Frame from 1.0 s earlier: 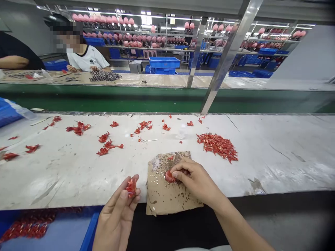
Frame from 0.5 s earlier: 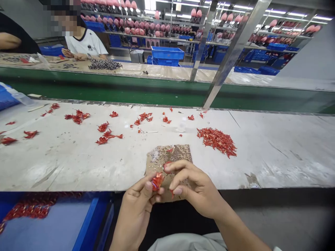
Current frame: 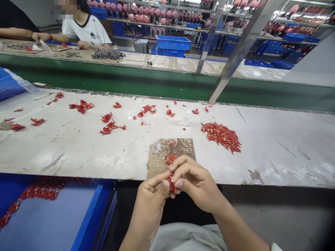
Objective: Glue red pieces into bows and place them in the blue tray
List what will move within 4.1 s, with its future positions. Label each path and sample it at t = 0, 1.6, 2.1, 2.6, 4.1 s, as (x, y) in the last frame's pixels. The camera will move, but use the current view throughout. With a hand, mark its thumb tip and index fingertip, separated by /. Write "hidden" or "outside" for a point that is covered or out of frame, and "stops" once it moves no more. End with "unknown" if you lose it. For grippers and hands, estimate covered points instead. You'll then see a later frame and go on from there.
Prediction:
red plastic bow: (106, 131) (106, 131) (106, 131) (106, 131) (117, 154)
left hand: (169, 179)/(174, 172) (58, 194)/(58, 195) unknown

